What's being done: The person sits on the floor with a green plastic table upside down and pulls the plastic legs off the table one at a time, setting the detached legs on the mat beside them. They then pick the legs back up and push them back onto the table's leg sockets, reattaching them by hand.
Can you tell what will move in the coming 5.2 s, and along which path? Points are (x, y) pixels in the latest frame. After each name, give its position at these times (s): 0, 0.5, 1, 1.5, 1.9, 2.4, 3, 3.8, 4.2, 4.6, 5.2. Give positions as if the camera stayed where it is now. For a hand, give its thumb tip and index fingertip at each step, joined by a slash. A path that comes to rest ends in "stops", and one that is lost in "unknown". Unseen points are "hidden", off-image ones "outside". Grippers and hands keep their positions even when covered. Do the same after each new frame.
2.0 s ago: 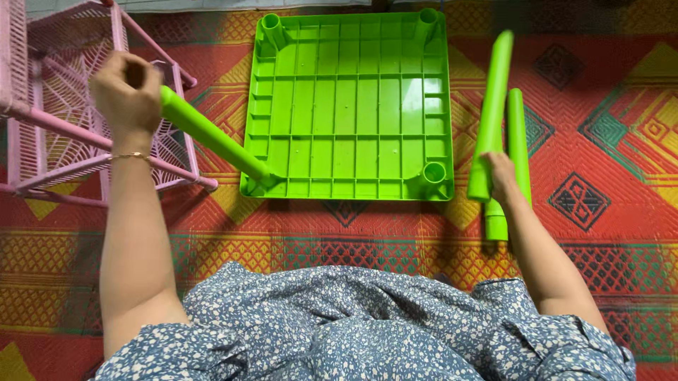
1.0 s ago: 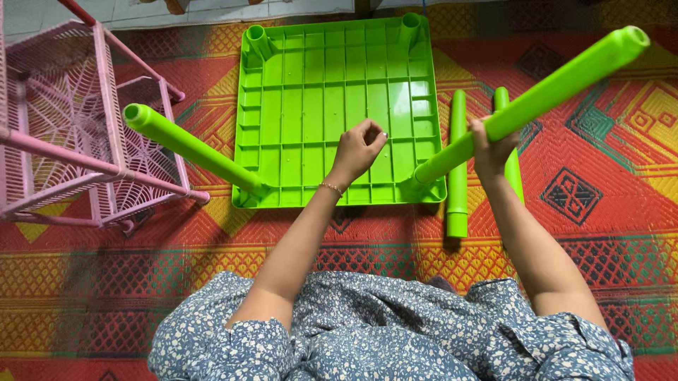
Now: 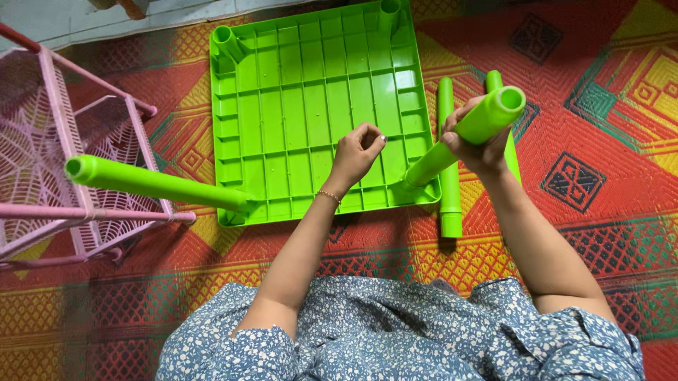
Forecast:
green plastic tabletop: (322, 114) (322, 114) (322, 114) (322, 114) (322, 114) (322, 114) (322, 114) (330, 118) (337, 130) (317, 141) (301, 145)
green plastic table leg: (464, 135) (469, 141) (465, 137) (458, 138) (458, 139) (451, 138) (452, 145) (430, 157) (342, 213) (251, 235) (213, 240)
green plastic table leg: (449, 169) (449, 169) (449, 169) (449, 169) (449, 169) (449, 169) (449, 169) (449, 169) (449, 169) (474, 176) (441, 139)
left hand: (384, 138)/(379, 141) (434, 160)/(429, 133) (476, 159)/(465, 126) (465, 163)/(464, 134) (461, 160)/(453, 109) (461, 161)/(460, 130) (455, 164)/(441, 137) (439, 179)/(427, 164) (357, 233)/(355, 216) (267, 260)/(277, 241) (229, 270)/(241, 243)
right hand: (446, 134)/(466, 113) (446, 137)/(467, 121) (466, 122)/(475, 112) (456, 108)/(477, 97) (458, 148)/(456, 132) (438, 121)/(452, 121) (447, 121)/(452, 122) (489, 122)/(456, 120) (424, 151)/(439, 144) (439, 192)/(450, 167) (440, 158)/(426, 133)

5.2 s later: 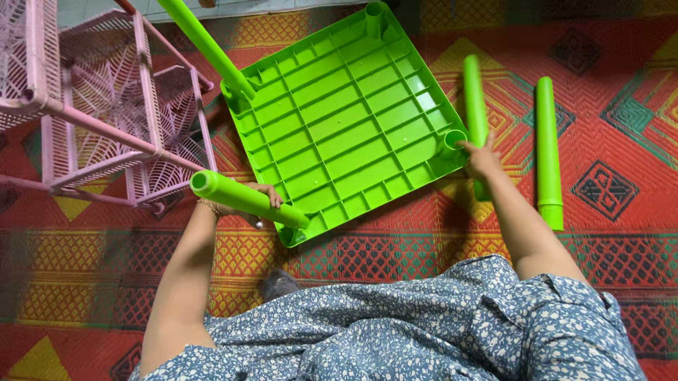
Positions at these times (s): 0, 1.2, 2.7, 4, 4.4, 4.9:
green plastic tabletop: (343, 122) (350, 98) stops
green plastic table leg: (250, 200) (212, 132) (210, 115) stops
green plastic table leg: (477, 127) (550, 73) (479, 106) (476, 108) (473, 116) (469, 126)
left hand: (260, 230)/(274, 208) (228, 117)/(182, 117) (442, 135)/(447, 107) (469, 145)/(463, 114) (452, 143)/(465, 117) (490, 138)/(469, 93)
right hand: (471, 159)/(459, 133) (495, 103)/(533, 83) (441, 161)/(447, 137) (463, 147)/(467, 121) (450, 144)/(472, 126) (438, 165)/(458, 141)

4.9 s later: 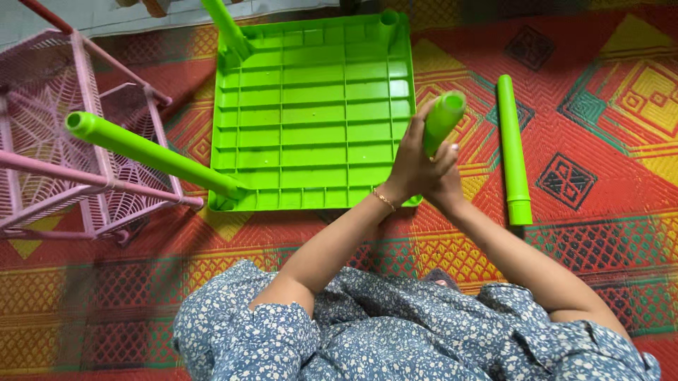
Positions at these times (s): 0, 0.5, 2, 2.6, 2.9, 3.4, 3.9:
green plastic tabletop: (315, 112) (320, 129) (335, 110) (326, 103) stops
green plastic table leg: (434, 135) (396, 192) (209, 156) (177, 148) stops
green plastic table leg: (513, 150) (513, 150) (515, 141) (502, 119) (538, 80) (539, 90) (522, 90)
left hand: (455, 145)/(432, 102) (424, 194)/(418, 174) (186, 119)/(172, 107) (150, 98)/(92, 115) (220, 88)/(161, 82) (285, 100)/(256, 73) (307, 104)/(286, 76)
right hand: (409, 170)/(426, 145) (409, 185)/(399, 160) (493, 192)/(516, 171) (478, 160)/(481, 154) (484, 124)/(505, 107) (454, 119)/(479, 112) (437, 132)/(459, 118)

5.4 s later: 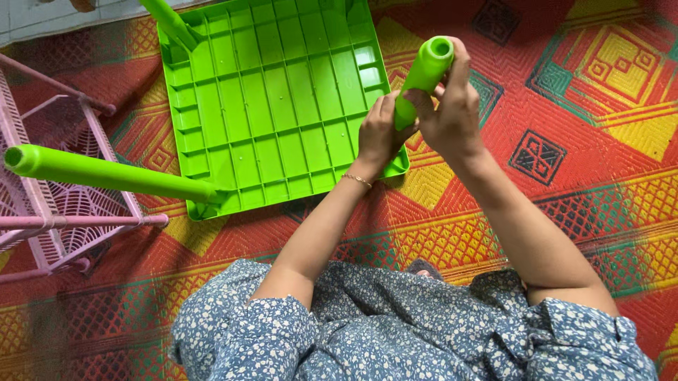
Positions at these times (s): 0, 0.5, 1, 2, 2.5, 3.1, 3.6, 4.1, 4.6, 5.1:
green plastic tabletop: (279, 102) (279, 102) (279, 102) (279, 102) (279, 107) (356, 147) (361, 114) (316, 100) (299, 103) (299, 103)
green plastic table leg: (341, 6) (341, 6) (341, 6) (341, 6) (341, 6) (341, 6) (341, 6) (341, 6) (341, 6) (431, 127)
green plastic table leg: (114, 177) (114, 177) (114, 177) (114, 177) (114, 177) (198, 145) (194, 16) stops
green plastic table leg: (413, 97) (414, 94) (407, 97) (410, 104) (405, 122) (486, 239) (380, 211) (227, 213) (155, 164) (117, 163)
left hand: (421, 122)/(400, 90) (421, 126)/(406, 86) (420, 122)/(407, 92) (401, 141)/(394, 113) (30, 109)/outside (183, 82)/(138, 76) (269, 69)/(249, 25) (186, 98)/(155, 61) (84, 72)/(62, 62) (343, 101)/(337, 77)
right hand: (408, 90)/(447, 43) (423, 86)/(418, 46) (412, 85)/(409, 55) (417, 44)/(429, 49) (417, 38)/(430, 46) (522, 206)/(536, 210) (381, 156)/(407, 146) (170, 158)/(157, 116) (461, 47)/(503, 19) (454, 63)/(465, 62)

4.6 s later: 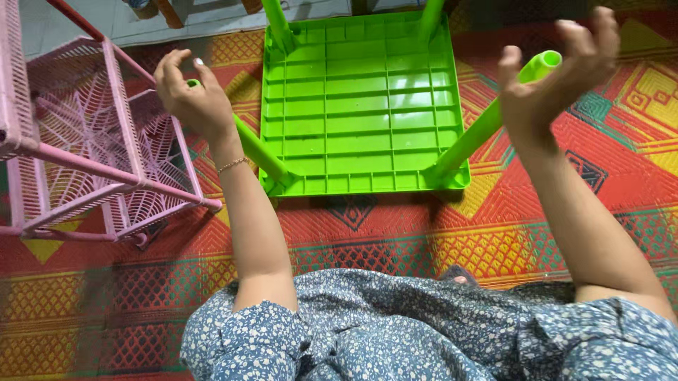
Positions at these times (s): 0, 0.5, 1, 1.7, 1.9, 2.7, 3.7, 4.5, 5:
green plastic table leg: (487, 123) (478, 132) (461, 147) (470, 140) (466, 138) (475, 129) (481, 124) (528, 53) (473, 119)
green plastic table leg: (246, 138) (216, 130) stops
left hand: (197, 65)/(186, 55) (397, 107)/(394, 86) (400, 199)/(379, 171) (400, 211)/(380, 173) (399, 210)/(381, 175) (401, 203)/(383, 174) (400, 203)/(382, 174) (403, 203)/(385, 172) (291, 115)/(279, 104)
right hand: (516, 56)/(557, 30) (503, 77)/(514, 76) (466, 103)/(483, 101) (449, 127)/(478, 116) (438, 140)/(452, 129) (437, 149)/(451, 140) (426, 160)/(435, 143) (490, 100)/(493, 72) (453, 135)/(487, 112)

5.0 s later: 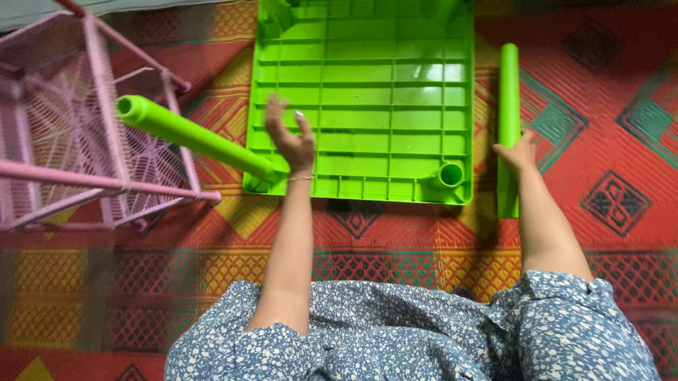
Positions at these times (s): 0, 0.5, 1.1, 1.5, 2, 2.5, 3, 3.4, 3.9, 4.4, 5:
green plastic table leg: (510, 127) (485, 139) (460, 140) stops
green plastic table leg: (197, 138) (197, 138) (194, 132) (200, 134) (208, 134) (209, 132) (202, 132) (189, 129) (193, 133) (177, 129) (34, 130)
left hand: (297, 110)/(284, 96) (166, 112)/(98, 83) (211, 109)/(206, 107) (207, 101)/(188, 102) (254, 144)/(247, 132) (248, 124)/(237, 132) (237, 122)/(220, 130) (247, 150)/(235, 126) (232, 125)/(212, 134) (226, 128)/(216, 122) (120, 98)/(111, 110)
right hand: (483, 138)/(527, 113) (465, 117)/(500, 89) (317, 199)/(305, 187) (321, 197)/(311, 188) (320, 199)/(311, 190) (323, 198)/(314, 190) (321, 196)/(313, 190) (320, 195)/(309, 190) (322, 196)/(312, 190) (314, 194)/(304, 187) (315, 196)/(303, 188)

